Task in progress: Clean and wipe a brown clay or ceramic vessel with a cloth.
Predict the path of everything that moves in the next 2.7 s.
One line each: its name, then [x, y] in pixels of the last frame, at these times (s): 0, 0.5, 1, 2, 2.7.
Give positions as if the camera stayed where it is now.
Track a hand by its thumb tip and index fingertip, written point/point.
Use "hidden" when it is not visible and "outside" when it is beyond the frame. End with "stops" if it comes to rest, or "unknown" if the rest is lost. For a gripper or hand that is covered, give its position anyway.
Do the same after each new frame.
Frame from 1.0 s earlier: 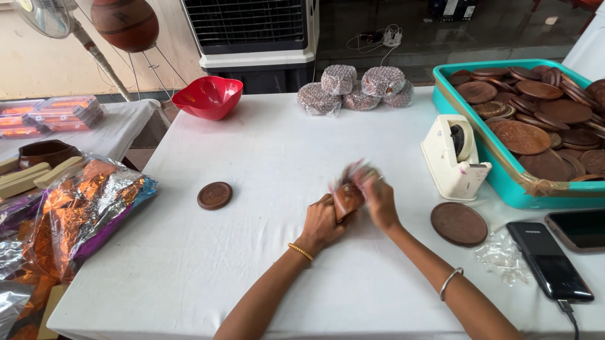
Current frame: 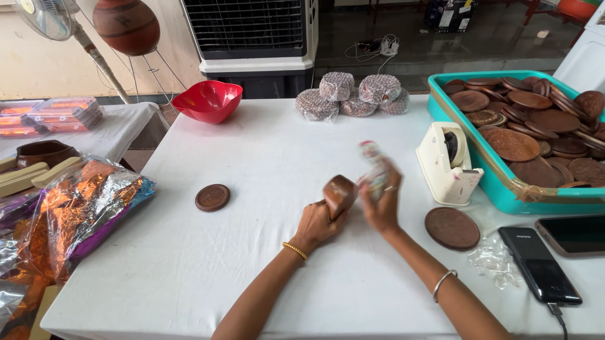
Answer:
small brown clay vessel: [339, 194] [341, 215] [346, 209] [348, 208] [353, 204]
patterned wiping cloth: [374, 168] [342, 203] [363, 193] [365, 188] [374, 192]
left hand: [345, 214]/[336, 215] [346, 224]/[346, 219] [341, 227]/[346, 219] stops
right hand: [361, 190]/[370, 169] [340, 204]/[339, 195] [364, 184]/[358, 187] [362, 183]/[356, 180] [364, 182]/[356, 189]

